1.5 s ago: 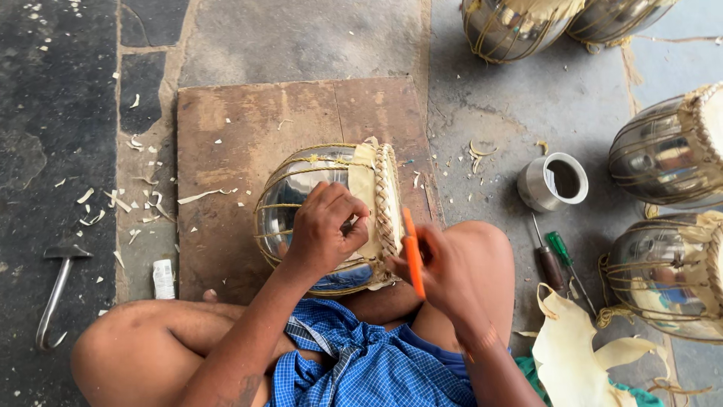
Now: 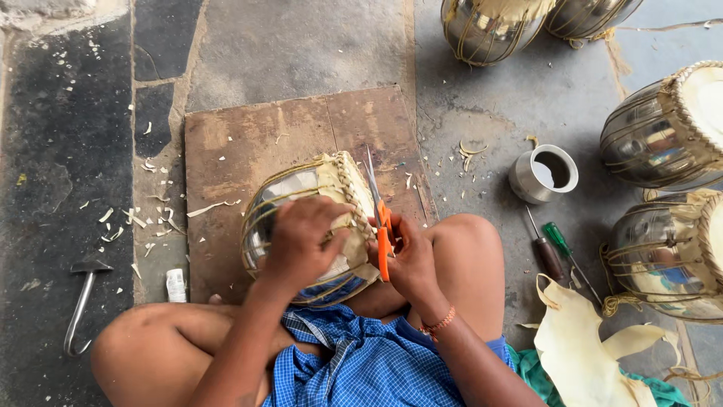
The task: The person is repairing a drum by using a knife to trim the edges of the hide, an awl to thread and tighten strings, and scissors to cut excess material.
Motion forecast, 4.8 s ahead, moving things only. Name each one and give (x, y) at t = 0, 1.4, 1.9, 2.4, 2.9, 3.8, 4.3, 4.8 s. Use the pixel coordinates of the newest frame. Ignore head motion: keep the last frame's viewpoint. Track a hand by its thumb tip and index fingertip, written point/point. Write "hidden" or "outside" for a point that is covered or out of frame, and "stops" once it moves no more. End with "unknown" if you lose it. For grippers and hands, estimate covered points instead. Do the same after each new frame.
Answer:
steel drum with laced hide head: (311, 230) (340, 223) (336, 227) (338, 228) (340, 224) (336, 221) stops
orange-handled scissors: (382, 219) (404, 306) (407, 308) (399, 304) (391, 304) (389, 296) (387, 298) (385, 302)
left hand: (332, 230)/(331, 214) (356, 244)/(347, 237) (352, 237)/(346, 233) (365, 239)/(349, 216) (353, 238)/(351, 232) (355, 242)/(353, 240) stops
right hand: (368, 248)/(375, 222) (413, 347)/(399, 348) (406, 343)/(397, 342) (398, 338)/(390, 340) (394, 339)/(392, 342) (393, 327)/(394, 337) (390, 332)/(390, 337) (388, 339)/(386, 345)

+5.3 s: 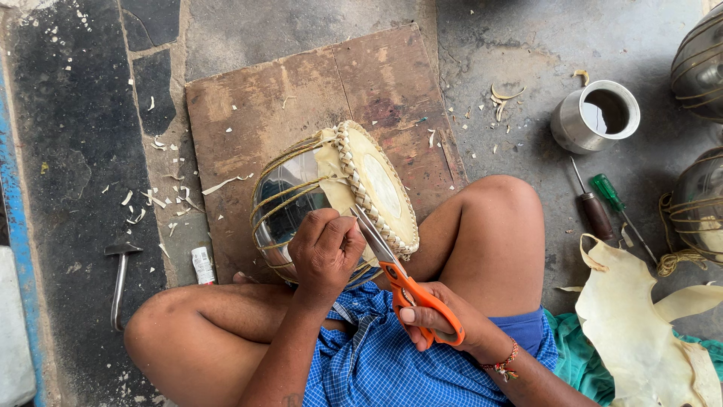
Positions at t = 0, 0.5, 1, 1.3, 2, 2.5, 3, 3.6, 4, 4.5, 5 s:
steel drum with laced hide head: (332, 206) (332, 204) (333, 205) (327, 203) (299, 219) (293, 206) (289, 208) (290, 209) (293, 207) (305, 200) (331, 196)
orange-handled scissors: (398, 277) (399, 275) (420, 269) (423, 266) (423, 254) (397, 290) (401, 288) (392, 289) (388, 290) (383, 287) (372, 292)
left hand: (354, 221)/(352, 220) (353, 222)/(352, 221) (239, 156)/(227, 159) (369, 160)/(361, 138) (342, 233)/(339, 233) (335, 220)/(339, 212) (337, 223)/(331, 222) (347, 219)/(343, 210) (352, 215)/(342, 212) (350, 221)/(346, 210) (343, 216)/(338, 214)
right hand: (403, 311)/(400, 315) (403, 312)/(401, 317) (411, 310)/(408, 309) (409, 306)/(411, 299) (403, 287)/(408, 276) (391, 335)/(399, 334) (387, 331)/(397, 333) (382, 327)/(387, 328) (378, 325)/(380, 327) (372, 327)/(376, 325) (367, 329)/(367, 328)

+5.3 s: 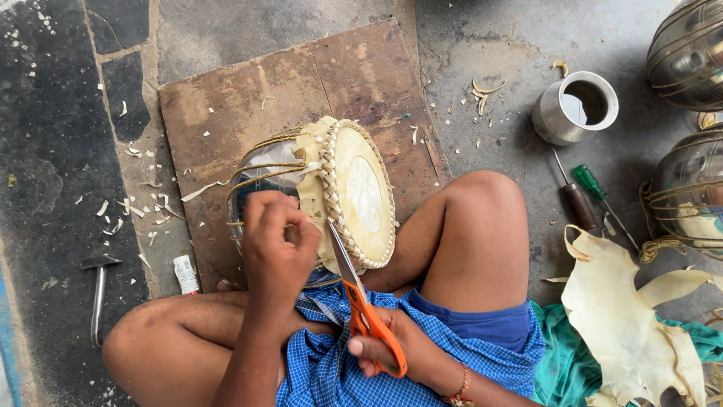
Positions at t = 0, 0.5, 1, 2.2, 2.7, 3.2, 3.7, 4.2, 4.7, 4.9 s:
orange-handled scissors: (356, 297) (381, 189) (391, 217) (401, 272) (399, 273) (391, 265) (395, 283) (383, 274) (414, 259) (411, 157)
left hand: (299, 217)/(293, 220) (241, 169)/(255, 167) (236, 192)/(226, 193) (351, 197)/(339, 199) (351, 196)/(338, 200) (339, 197)/(332, 201) (342, 214)/(340, 193) (350, 200)/(341, 199) (329, 196)/(321, 200) (256, 189)/(239, 182)
right hand: (351, 348)/(357, 344) (363, 219)/(382, 189) (383, 232)/(393, 213) (397, 316)/(402, 315) (399, 313)/(401, 320) (388, 305)/(392, 309) (398, 320)/(400, 330) (377, 312)/(381, 321) (390, 293)/(394, 282) (376, 201)/(387, 180)

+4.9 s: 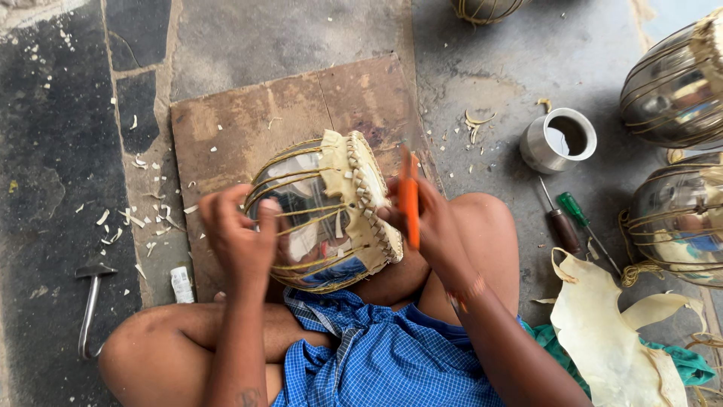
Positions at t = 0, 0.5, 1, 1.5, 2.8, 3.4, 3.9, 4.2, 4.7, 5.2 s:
steel drum with laced hide head: (320, 213) (301, 201) (301, 224) (302, 226) (322, 219) (319, 221) (320, 211) stops
orange-handled scissors: (410, 181) (356, 204) (384, 211) (389, 195) (367, 216) (375, 219) (396, 295) (387, 286) (397, 303) (382, 295)
left hand: (264, 206)/(248, 199) (225, 206)/(230, 214) (321, 316)/(310, 323) (366, 301)/(353, 297) (346, 222)/(347, 204) (350, 219)/(343, 219) (347, 222)/(341, 223) (347, 224)/(340, 224) (342, 228)/(335, 222) (346, 222)/(340, 223)
right hand: (377, 220)/(387, 201) (355, 224)/(360, 197) (363, 237)/(369, 212) (365, 233)/(374, 210) (357, 248)/(364, 220) (368, 255)/(378, 229) (398, 336)/(398, 334) (388, 325)/(390, 325) (397, 342)/(397, 343) (381, 329)/(385, 334)

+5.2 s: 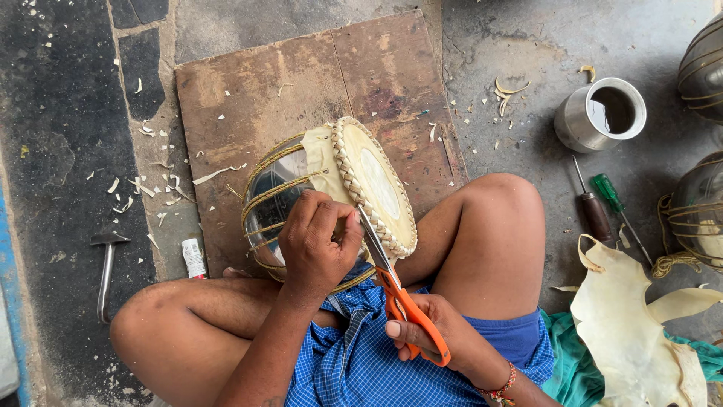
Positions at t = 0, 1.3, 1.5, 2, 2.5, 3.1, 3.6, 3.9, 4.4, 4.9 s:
steel drum with laced hide head: (328, 203) (317, 200) (313, 214) (311, 216) (319, 213) (320, 213) (323, 213) (318, 214) (314, 177) (321, 205)
orange-handled scissors: (391, 287) (410, 212) (409, 215) (429, 254) (394, 267) (393, 268) (393, 270) (416, 153) (414, 162) (404, 206)
left hand: (353, 213)/(346, 214) (237, 186)/(241, 188) (232, 197)/(225, 202) (352, 201)/(352, 189) (355, 203)/(351, 198) (351, 200)/(345, 183) (350, 199)/(347, 192) (293, 199)/(288, 198) (231, 185)/(238, 184) (267, 199)/(256, 192)
right hand: (387, 325)/(392, 327) (390, 223)/(398, 203) (394, 234)/(401, 216) (407, 297)/(411, 282) (397, 304)/(393, 310) (399, 293)/(392, 308) (395, 310)/(395, 317) (380, 202)/(387, 186) (387, 208)/(394, 183) (396, 231)/(404, 211)

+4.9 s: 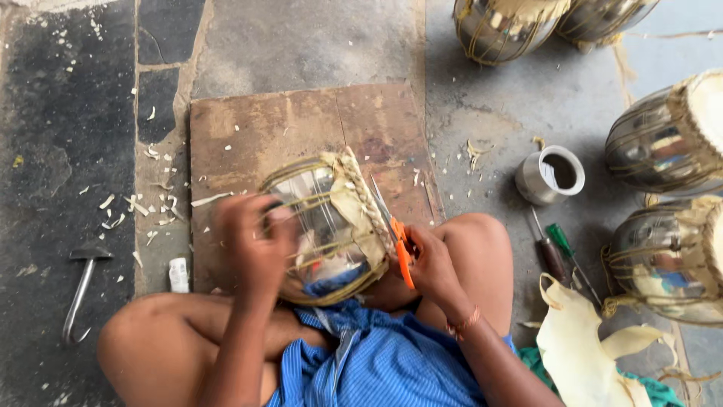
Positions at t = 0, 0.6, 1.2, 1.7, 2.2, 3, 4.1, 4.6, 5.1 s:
steel drum with laced hide head: (324, 228) (332, 225) (345, 222) (350, 221) (348, 222) (349, 221) (346, 222) (355, 225) (354, 227)
orange-handled scissors: (398, 234) (398, 296) (396, 291) (394, 294) (396, 290) (397, 287) (406, 265) (408, 271) (396, 275)
left hand: (286, 212)/(276, 206) (364, 217)/(360, 215) (360, 223)/(360, 218) (360, 230)/(350, 227) (362, 221)/(360, 219) (361, 226)/(353, 234) (360, 202)/(353, 206) (362, 202)/(352, 210) (358, 211)/(351, 214)
right hand: (390, 256)/(397, 239) (398, 334)/(396, 333) (405, 323)/(403, 338) (401, 325)/(395, 335) (402, 320)/(397, 332) (402, 323)/(398, 324) (420, 285)/(410, 315) (418, 289)/(410, 320) (397, 311)/(401, 325)

